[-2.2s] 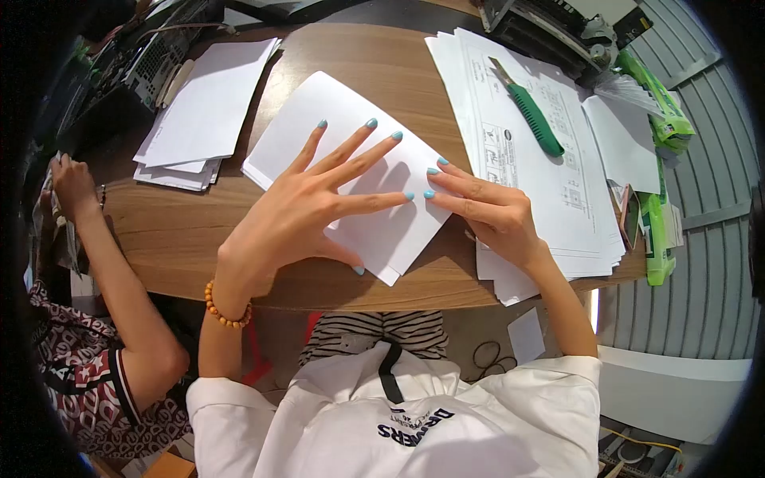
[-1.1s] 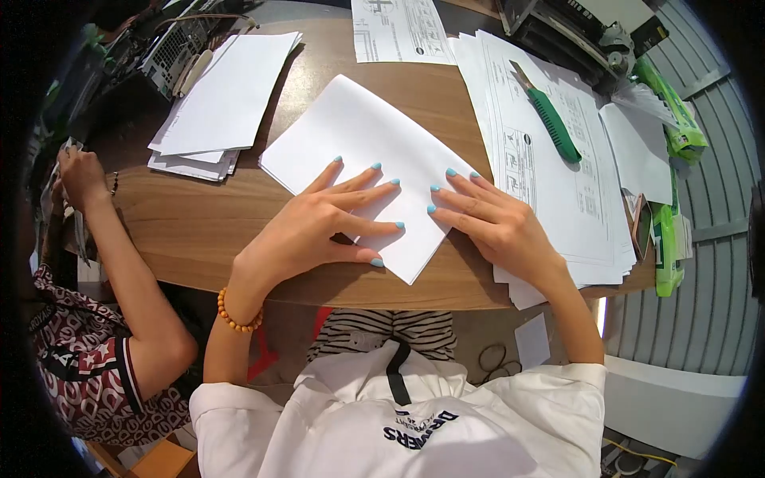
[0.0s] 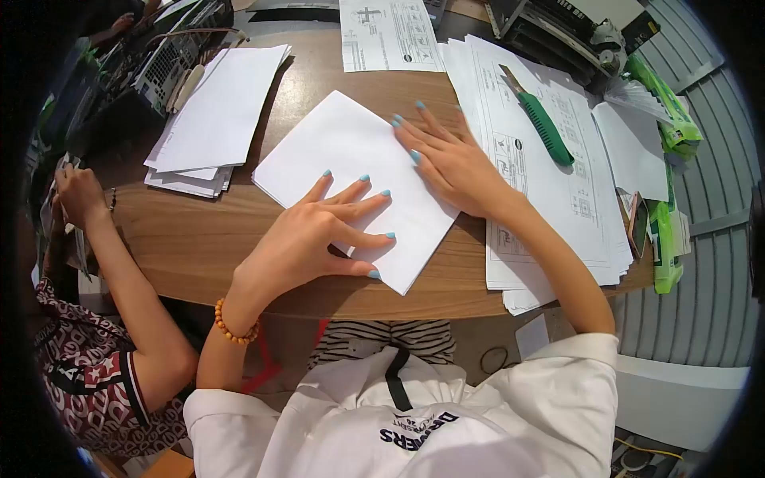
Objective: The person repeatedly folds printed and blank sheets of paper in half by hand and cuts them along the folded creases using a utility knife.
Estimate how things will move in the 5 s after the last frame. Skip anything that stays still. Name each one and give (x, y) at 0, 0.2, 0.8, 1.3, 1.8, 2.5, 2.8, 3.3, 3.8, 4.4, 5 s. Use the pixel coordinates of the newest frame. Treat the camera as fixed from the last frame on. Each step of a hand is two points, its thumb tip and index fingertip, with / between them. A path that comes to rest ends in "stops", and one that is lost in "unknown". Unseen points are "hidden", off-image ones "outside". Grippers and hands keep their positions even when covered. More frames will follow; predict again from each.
green utility knife: (541, 123) (541, 123) (535, 112) (510, 252) (489, 236) (485, 214) (452, 150) (399, 86) (495, 99) (515, 119) (515, 119)
folded blank white paper: (361, 189) (363, 188) (345, 160) (344, 155) (344, 155) (345, 158) (346, 159) (346, 157) (346, 156) (351, 127) (214, 109)
left hand: (360, 279)/(388, 250) (360, 278)/(387, 250) (375, 131)/(361, 110) (396, 150)/(352, 95) (395, 178)/(355, 117) (392, 179)/(356, 117) (397, 182)/(355, 120) (397, 180)/(357, 119) (399, 183)/(358, 119) (389, 159)/(328, 83) (227, 159)/(213, 126)
right hand: (421, 159)/(397, 129) (479, 196)/(450, 171) (539, 131)/(552, 112) (530, 284)/(539, 248) (505, 270)/(515, 233) (508, 243)/(515, 209) (473, 174)/(476, 141) (420, 104)/(425, 81) (513, 108)/(530, 88) (399, 115)/(399, 123) (237, 90)/(244, 103)

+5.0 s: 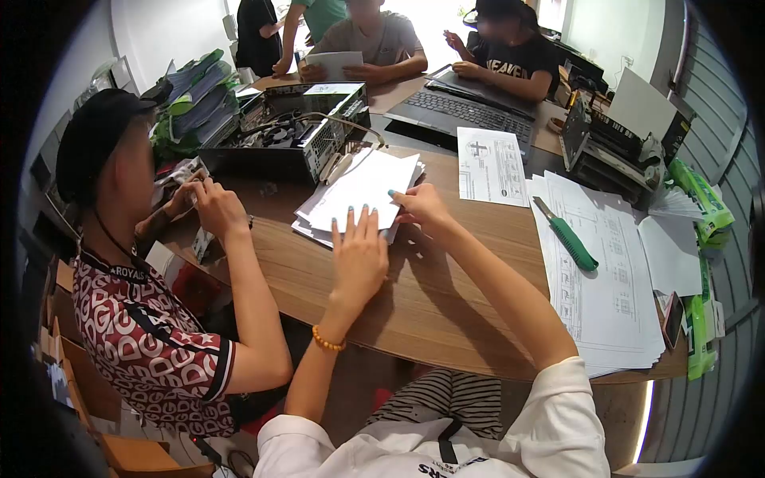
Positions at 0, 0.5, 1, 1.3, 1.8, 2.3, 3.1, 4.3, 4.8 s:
green utility knife: (569, 239) (569, 239) (569, 239) (569, 239) (569, 239) (566, 235) (570, 344) (562, 346) (558, 339)
folded paper with printed cross-shaped diagram: (491, 166) (488, 168) (507, 166) (507, 191) (504, 236) (459, 287) hidden (454, 281) (455, 281)
left hand: (382, 236)/(374, 209) (397, 244)/(365, 218) (440, 207)/(432, 189) (502, 207)/(489, 183) (497, 237)/(489, 192) (512, 276)/(507, 269) unknown
right hand: (390, 189)/(391, 200) (501, 167)/(532, 164) (553, 161)/(542, 164) (557, 219)/(558, 226) (547, 249)/(541, 237) (569, 264)/(580, 245) (592, 378)/(597, 350) (584, 378)/(590, 349) (576, 376)/(582, 346)

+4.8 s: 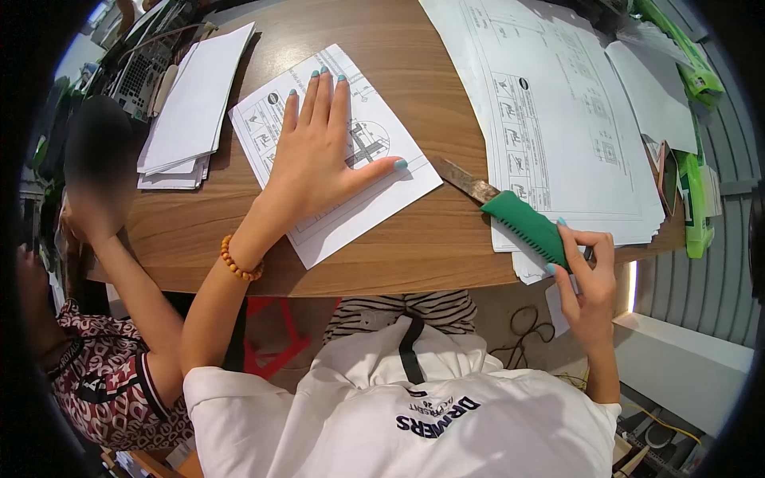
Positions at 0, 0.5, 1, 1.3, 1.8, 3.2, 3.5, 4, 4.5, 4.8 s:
green utility knife: (516, 219) (526, 219) (498, 198) (478, 162) (436, 33) stops
folded paper with printed cross-shaped diagram: (334, 155) (333, 154) (332, 153) (332, 154) (327, 154) (149, 102) (186, 105) (195, 96) stops
large technical drawing sheet with blank back: (559, 114) (559, 114) (559, 114) (559, 114) (559, 114) (559, 114) (559, 114) (559, 114) (578, 153) (612, 189)
right hand: (556, 269)/(559, 227) (573, 265)/(571, 218) (550, 240)/(547, 199) (536, 201)/(529, 159) (468, 57)/(468, 33) (198, 60)/(205, 63) (220, 72)/(233, 74) (450, 82)/(436, 41) (582, 286)/(587, 265) (645, 314)/(656, 305)

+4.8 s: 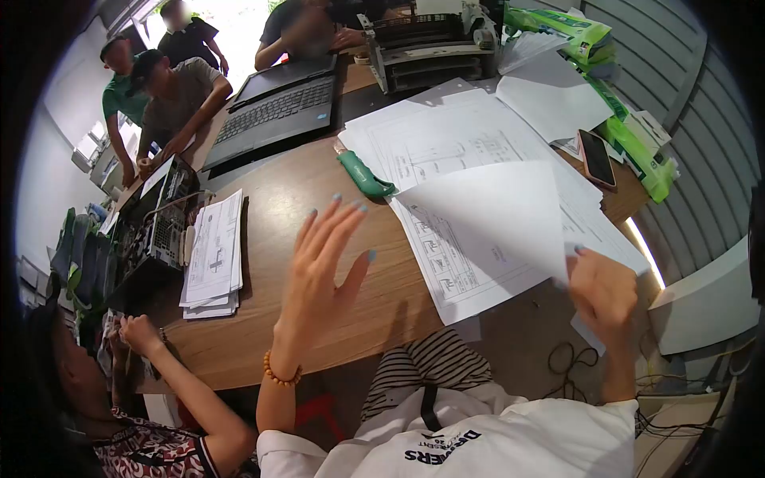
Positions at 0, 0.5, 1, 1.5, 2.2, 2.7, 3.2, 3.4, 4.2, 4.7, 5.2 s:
large technical drawing sheet with blank back: (490, 215) (493, 219) (432, 267) (373, 272) (375, 270) (376, 270) (375, 269) (373, 269) (386, 262) (379, 261) (372, 266)
left hand: (364, 256)/(365, 210) (470, 458)/(559, 385) (422, 277)/(442, 266) (411, 329)/(385, 285) (402, 321)/(383, 282) (399, 316)/(382, 274) (402, 316)/(382, 276) (401, 315)/(380, 273) (399, 313)/(379, 271) (450, 338)/(448, 300) (369, 357)/(369, 331)
right hand: (569, 283)/(567, 270) (587, 279)/(576, 275) (477, 270)/(464, 262) (367, 243)/(349, 235) (434, 305)/(413, 268) (434, 300)/(414, 264) (433, 297)/(414, 264) (434, 294)/(412, 262) (520, 277)/(509, 246) (477, 315)/(461, 290) (482, 311)/(460, 293)

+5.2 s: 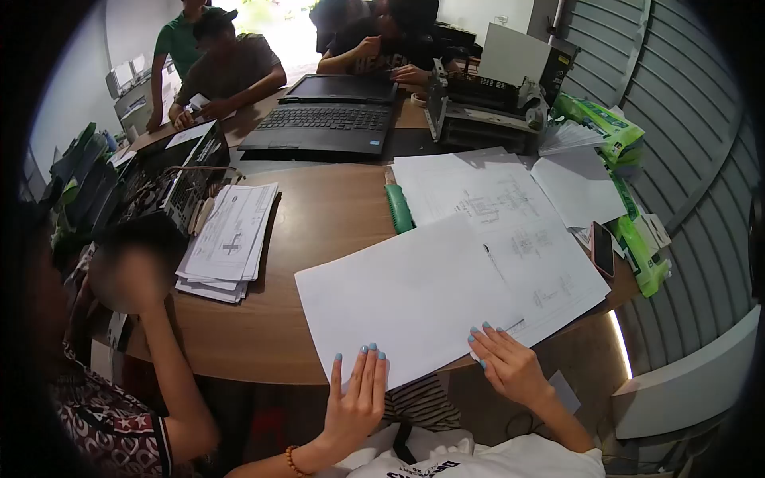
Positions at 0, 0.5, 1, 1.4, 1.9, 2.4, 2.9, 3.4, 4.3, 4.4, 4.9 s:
green utility knife: (398, 206) (398, 206) (398, 206) (398, 207) (479, 298) (453, 377) (455, 378) (451, 373) (402, 220) (394, 205) (468, 209)
large technical drawing sheet with blank back: (406, 299) (400, 308) (377, 341) (244, 267) (323, 270) stops
left hand: (370, 383)/(378, 358) (333, 402)/(337, 389) (326, 382)/(341, 364) (238, 300)/(221, 261) (360, 292)/(349, 252) unknown
right hand: (487, 361)/(472, 341) (488, 359)/(472, 340) (516, 324)/(498, 315) (382, 213)/(402, 177) (498, 321)/(488, 290) (476, 395)/(465, 370) (478, 395)/(466, 371) (470, 395)/(460, 370) (413, 239)/(411, 215) (404, 221)/(404, 198) (430, 277)/(425, 239)

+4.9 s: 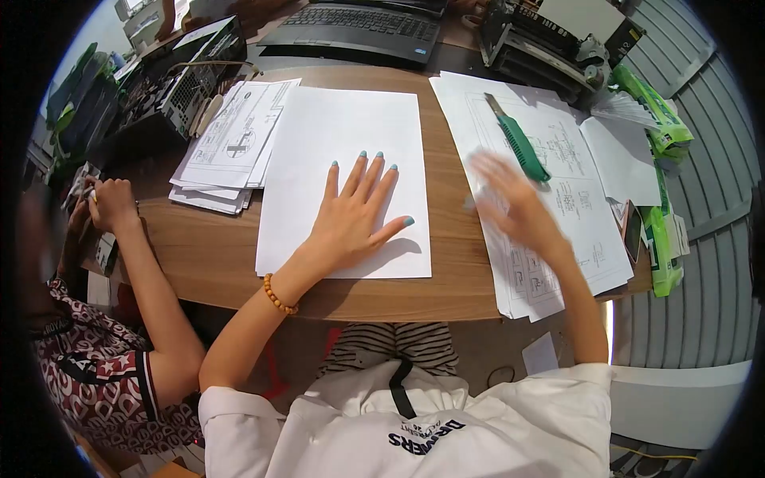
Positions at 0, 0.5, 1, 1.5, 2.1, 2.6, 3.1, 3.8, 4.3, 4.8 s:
large technical drawing sheet with blank back: (347, 182) (377, 267) (384, 262) (376, 242) (376, 240) (377, 240) (379, 239) (379, 234) (379, 234) (376, 243)
left hand: (400, 220)/(390, 169) (383, 310)/(396, 267) (329, 280)/(335, 254) (315, 223)/(316, 209) (317, 221)/(323, 202) (319, 222)/(323, 203) (367, 258)/(371, 212) (402, 244)/(387, 201) (402, 244)/(390, 202) (374, 257)/(375, 210)
right hand: (470, 210)/(471, 166) (485, 352)/(473, 345) (453, 217)/(438, 199) (424, 297)/(407, 258) (431, 273)/(401, 250) (431, 274)/(402, 252) (422, 311)/(407, 257) (388, 322)/(383, 290) (380, 318)/(371, 309) (366, 387)/(356, 347)

